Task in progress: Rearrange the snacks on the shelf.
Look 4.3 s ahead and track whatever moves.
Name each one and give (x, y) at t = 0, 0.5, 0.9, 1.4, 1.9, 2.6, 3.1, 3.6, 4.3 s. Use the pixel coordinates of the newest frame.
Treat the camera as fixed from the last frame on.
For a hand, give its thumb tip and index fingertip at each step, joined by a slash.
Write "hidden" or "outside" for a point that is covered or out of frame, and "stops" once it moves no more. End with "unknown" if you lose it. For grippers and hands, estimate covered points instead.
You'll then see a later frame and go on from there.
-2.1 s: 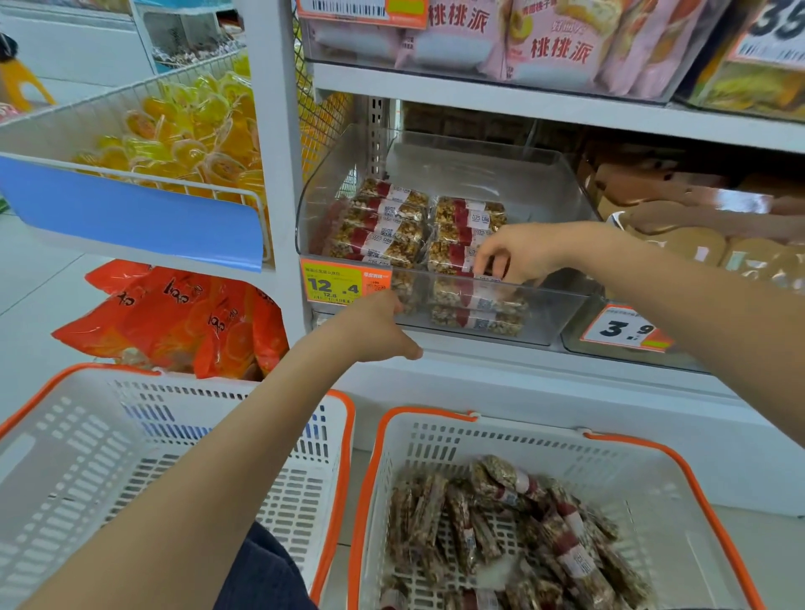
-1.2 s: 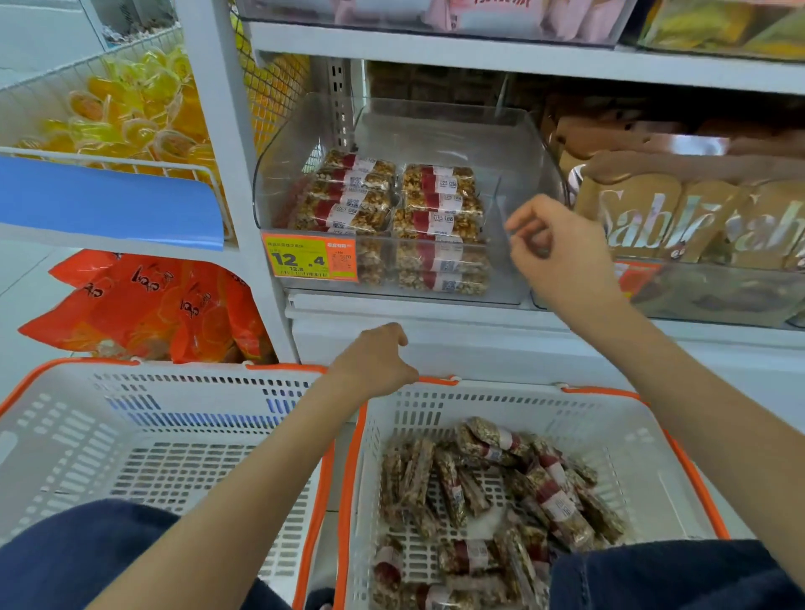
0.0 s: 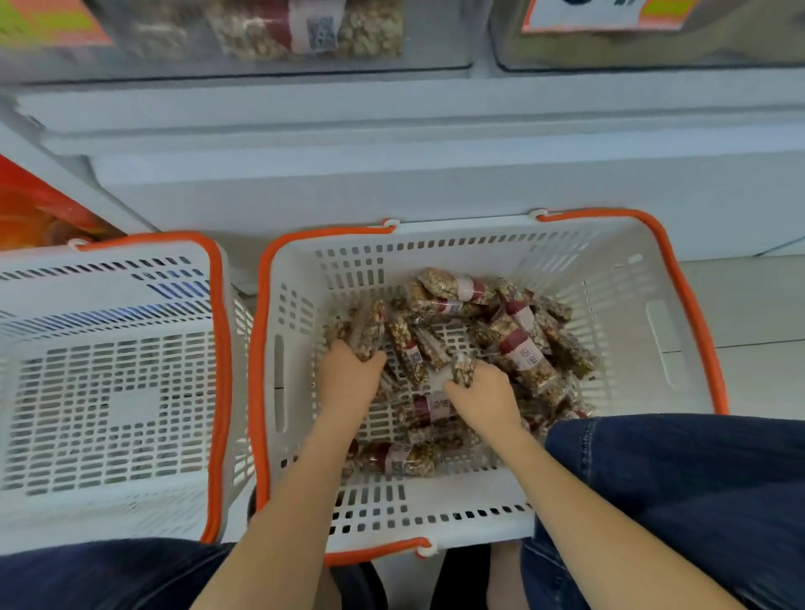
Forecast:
pair of wrapped nut bars: (366, 333) (396, 352) (398, 366) (375, 384) (402, 396) (359, 420) (277, 235) outside outside
left hand: (378, 347)/(352, 343) (373, 408)/(382, 348) (386, 423)/(382, 340) (430, 471)/(335, 330) (447, 469)/(341, 379) (398, 434)/(302, 375) (245, 138)/(193, 154) unknown
right hand: (443, 379)/(455, 389) (405, 372)/(405, 314) (398, 398)/(408, 325) (416, 440)/(387, 341) (400, 435)/(424, 359) (364, 483)/(367, 413) (309, 375)/(253, 179) outside outside

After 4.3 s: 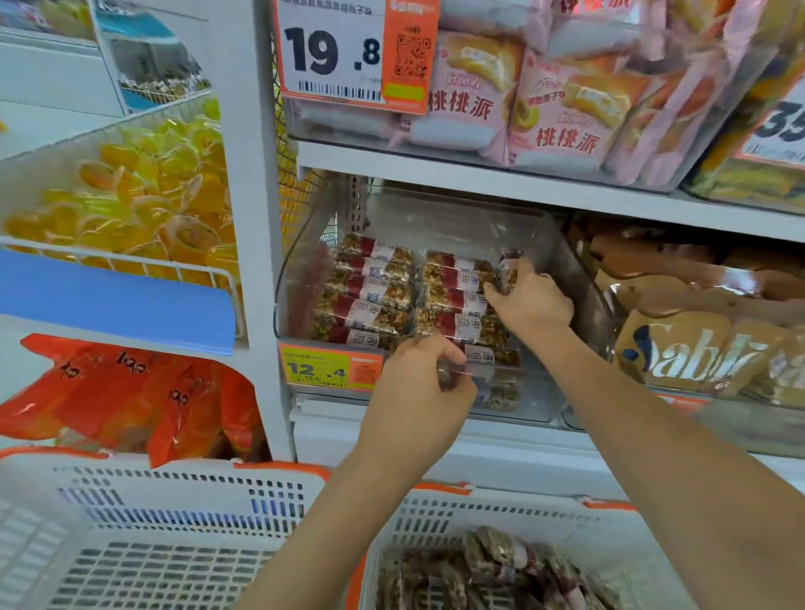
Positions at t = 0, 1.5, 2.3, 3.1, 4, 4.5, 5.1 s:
pair of wrapped nut bars: hidden outside outside outside (564, 475) (538, 309) (535, 332)
left hand: (466, 372)/(471, 358) outside outside outside (597, 480)/(569, 442) (470, 395)/(479, 400) (452, 416)/(459, 409)
right hand: (495, 283)/(518, 265) outside outside outside (532, 550)/(611, 482) (552, 329)/(557, 303) (547, 317)/(559, 302)

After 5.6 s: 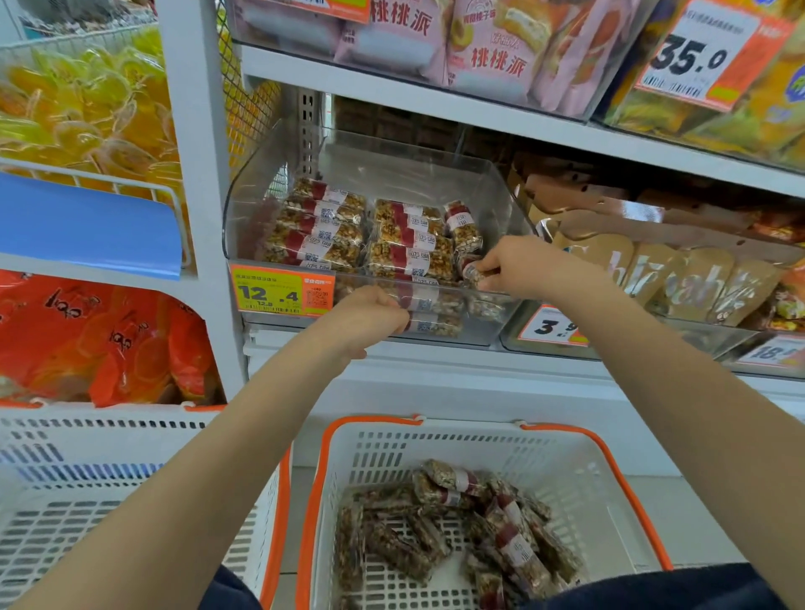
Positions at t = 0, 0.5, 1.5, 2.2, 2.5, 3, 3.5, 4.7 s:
pair of wrapped nut bars: hidden hidden hidden hidden hidden hidden (432, 499) (428, 477)
left hand: (400, 321)/(407, 316) (412, 327)/(418, 320) (457, 294)/(417, 305) (421, 302)/(425, 295) (427, 312)/(432, 279) (420, 315)/(433, 274) (390, 521)/(394, 495) (417, 459)/(419, 466)
right hand: (480, 279)/(482, 275) (486, 284)/(481, 279) (487, 284)/(467, 276) (490, 273)/(463, 265) (481, 279)/(464, 263) (487, 274)/(468, 263) (448, 524)/(451, 492) (447, 500)/(432, 426)

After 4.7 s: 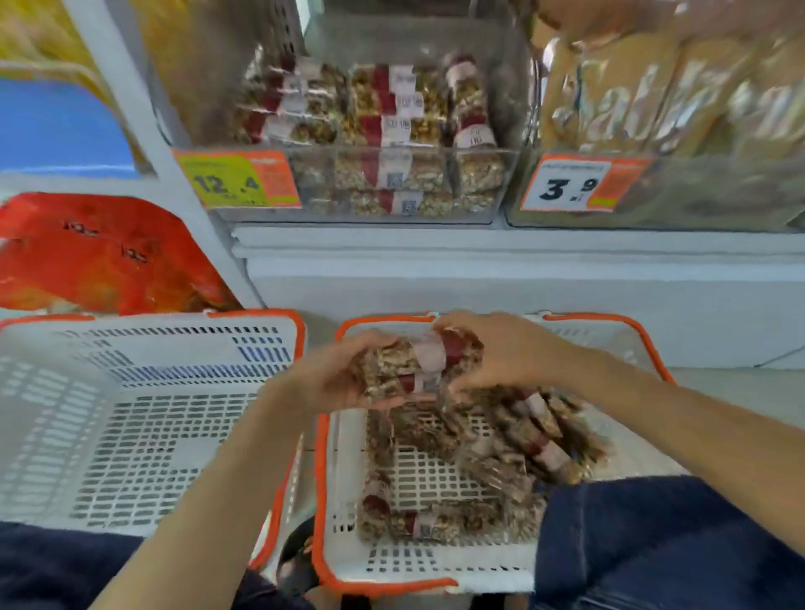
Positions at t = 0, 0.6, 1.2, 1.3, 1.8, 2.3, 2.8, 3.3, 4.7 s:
pair of wrapped nut bars: (419, 362) (432, 268) (436, 231) (433, 237) (407, 233) (392, 230) (373, 205) (319, 26) (282, 25)
left hand: (403, 344)/(410, 352) (399, 284)/(426, 268) (405, 245)/(447, 210) (411, 238)/(442, 208) (439, 252)/(399, 219) (421, 251)/(382, 235) (393, 196)/(354, 199) (303, 181)/(289, 201) (330, 208)/(299, 199)
right hand: (438, 382)/(428, 315) (462, 289)/(496, 277) (405, 263)/(446, 230) (401, 269)/(437, 236) (396, 279)/(412, 221) (380, 275)/(404, 220) (371, 256)/(382, 211) (323, 65)/(332, 7) (287, 29)/outside

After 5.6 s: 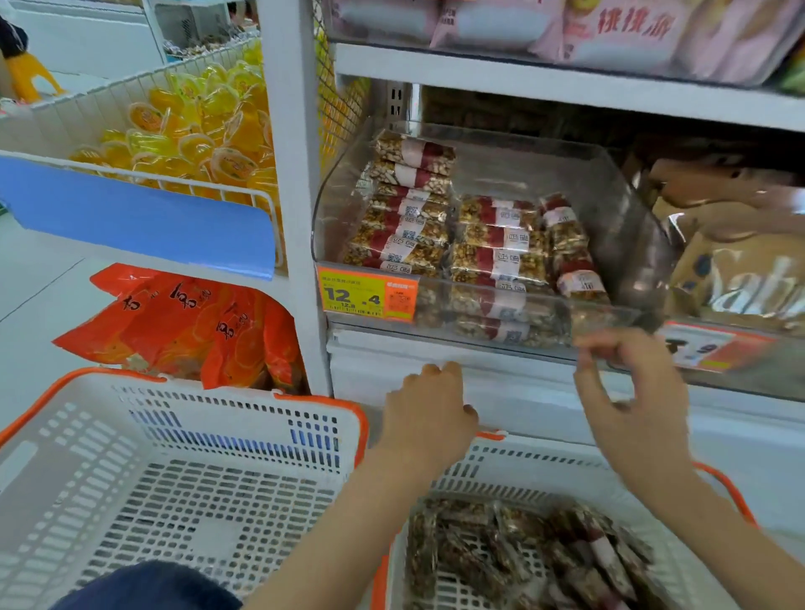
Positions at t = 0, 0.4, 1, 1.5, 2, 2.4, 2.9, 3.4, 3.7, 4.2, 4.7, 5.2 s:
pair of wrapped nut bars: hidden hidden (486, 596) outside outside outside outside (530, 606) (480, 464) (424, 150) (402, 162) (397, 157)
left hand: (467, 394)/(456, 378) outside/(448, 606) outside (495, 586)/(474, 566) outside/(482, 570) outside outside/(518, 605) outside/(513, 559) (484, 489)/(457, 421) (399, 337)/(382, 305) (397, 328)/(381, 299) (395, 331)/(380, 303)
right hand: (580, 357)/(576, 349) outside/(513, 570) (529, 566)/(545, 558) (561, 577)/(522, 576) (538, 601)/(544, 560) (526, 592)/(491, 581) outside outside/(537, 607) (500, 526)/(496, 462) (436, 183)/(447, 142) (399, 196)/(394, 144) (410, 165)/(400, 143)

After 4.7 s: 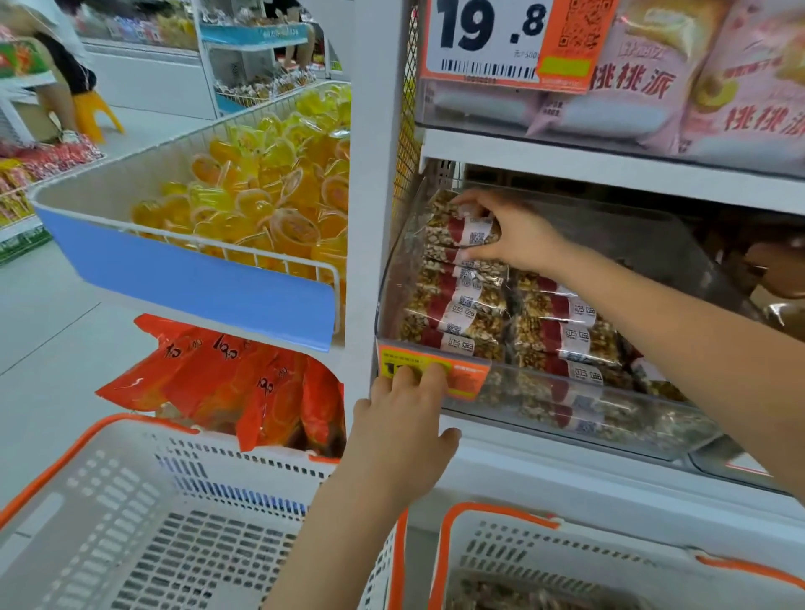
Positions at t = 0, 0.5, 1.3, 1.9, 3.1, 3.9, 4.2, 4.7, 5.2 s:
wrapped nut bar: hidden hidden hidden hidden outside (550, 548) (522, 492) (533, 489) outside
wrapped nut bar: hidden hidden hidden hidden outside (585, 570) (642, 526) (699, 477) (706, 584)
left hand: (460, 414)/(442, 378) (459, 418)/(440, 383) (473, 427)/(453, 377) (475, 441)/(459, 384) outside (584, 546)/(606, 567) (546, 474)/(550, 479) (548, 490)/(594, 492) (602, 502)/(657, 565)
right hand: (457, 260)/(453, 206) (468, 228)/(458, 204) (476, 236)/(469, 201) (554, 275)/(552, 233) outside/(549, 603) (616, 559)/(619, 552) (681, 501)/(688, 509) (765, 511)/(722, 471) (763, 548)/(755, 518)

